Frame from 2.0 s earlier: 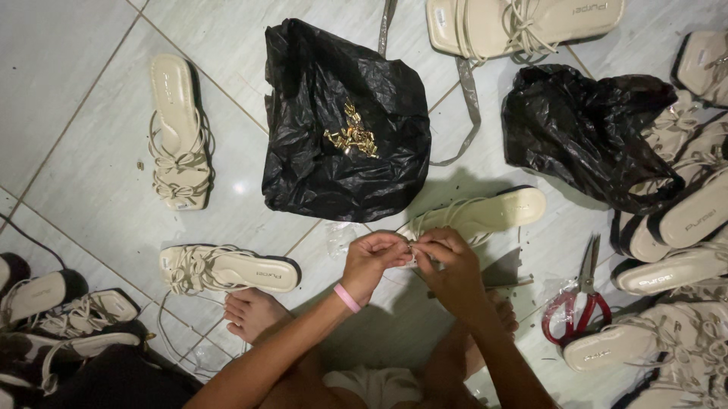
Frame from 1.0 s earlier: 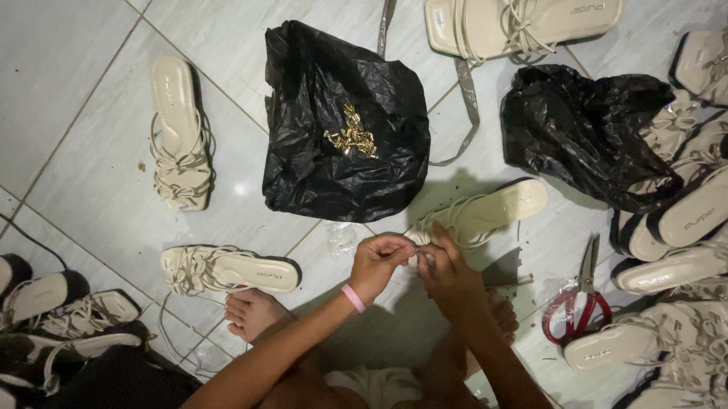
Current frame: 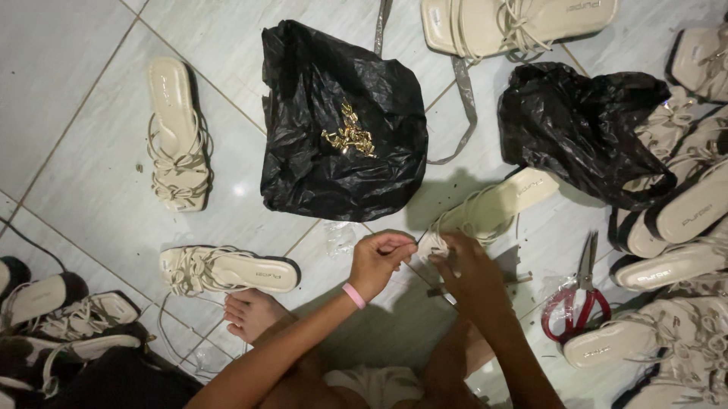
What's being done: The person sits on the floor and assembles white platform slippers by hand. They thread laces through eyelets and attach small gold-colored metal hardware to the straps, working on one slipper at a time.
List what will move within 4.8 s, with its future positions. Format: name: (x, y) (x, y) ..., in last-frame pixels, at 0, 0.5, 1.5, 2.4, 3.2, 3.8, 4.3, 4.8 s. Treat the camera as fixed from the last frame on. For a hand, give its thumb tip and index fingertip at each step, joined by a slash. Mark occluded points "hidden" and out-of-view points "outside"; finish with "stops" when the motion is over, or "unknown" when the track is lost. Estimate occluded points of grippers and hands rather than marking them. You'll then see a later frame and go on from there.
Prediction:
cream strappy slipper: (485, 211) (485, 210) (477, 209) (471, 204) (466, 202) stops
left hand: (416, 248)/(417, 243) (419, 246)/(422, 241) (414, 245)/(419, 243) (408, 242)/(412, 243) (410, 244)/(412, 241) (408, 244)/(413, 239) (404, 240)/(409, 241) (408, 248)/(407, 233)
right hand: (434, 259)/(445, 233) (436, 256)/(442, 249) (424, 253)/(427, 247) (418, 253)/(417, 242) (416, 253)/(416, 244) (427, 259)/(428, 244) (416, 255)/(417, 241) (426, 255)/(428, 241)

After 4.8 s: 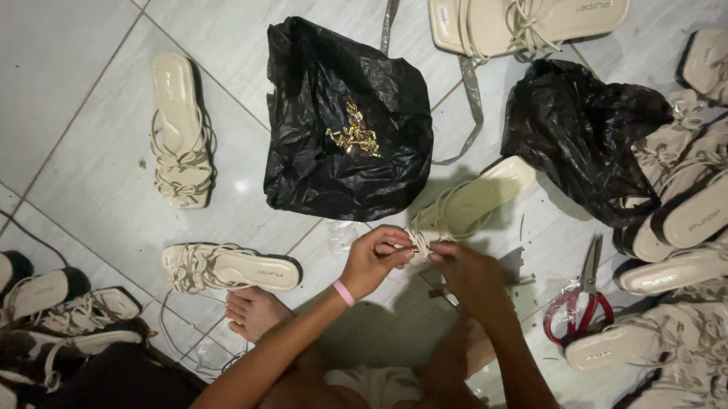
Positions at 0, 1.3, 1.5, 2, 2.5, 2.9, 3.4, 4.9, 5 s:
cream strappy slipper: (470, 204) (471, 208) (471, 212) (479, 243) (453, 272) (451, 263) (474, 263) (470, 276) (471, 274)
left hand: (416, 251)/(415, 236) (424, 244)/(423, 216) (429, 265)/(418, 217) (439, 235)/(446, 182) (462, 228)/(479, 192) (426, 217)/(433, 197) (358, 156)/(357, 142) (465, 220)/(473, 217) (462, 219)/(468, 216)
right hand: (433, 258)/(435, 244) (430, 251)/(431, 242) (432, 250)/(429, 239) (494, 266)/(493, 246) (443, 302)/(465, 306) (453, 291)/(463, 287) (518, 243)/(528, 234) (480, 231)/(489, 202) (477, 227)/(488, 198)

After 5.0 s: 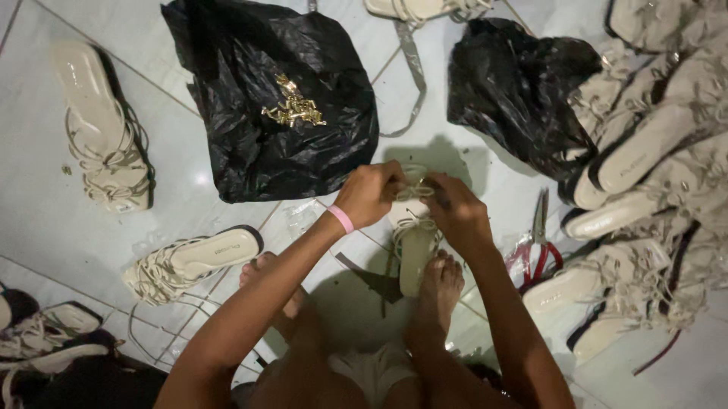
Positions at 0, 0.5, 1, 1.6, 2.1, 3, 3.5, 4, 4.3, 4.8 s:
left hand: (400, 180)/(406, 177) (401, 189)/(401, 183) (394, 195)/(398, 190) (402, 202)/(402, 195) (397, 198)/(401, 194) (408, 195)/(410, 191) (411, 204)/(413, 198) (409, 198)/(412, 194) stops
right hand: (413, 186)/(421, 156) (421, 190)/(426, 160) (413, 204)/(415, 191) (412, 199)/(415, 193) (410, 196)/(416, 191) (405, 193)/(411, 187) (410, 203)/(411, 189) stops

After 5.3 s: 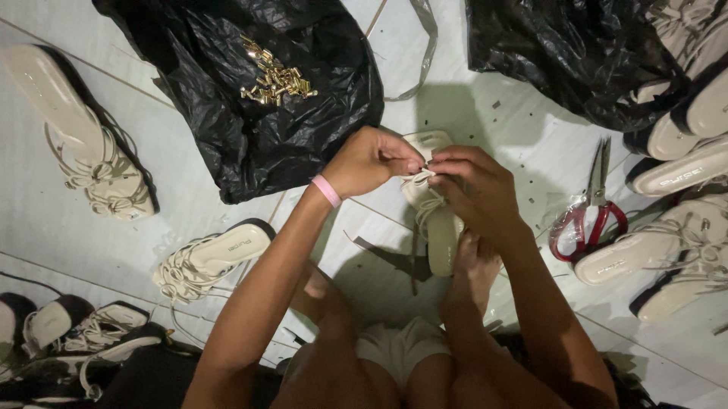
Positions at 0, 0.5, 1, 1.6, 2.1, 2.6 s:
left hand: (428, 164)/(432, 163) (429, 170)/(434, 168) (430, 171)/(433, 168) (422, 176)/(427, 169) (426, 171)/(429, 171) (421, 178)/(426, 172)

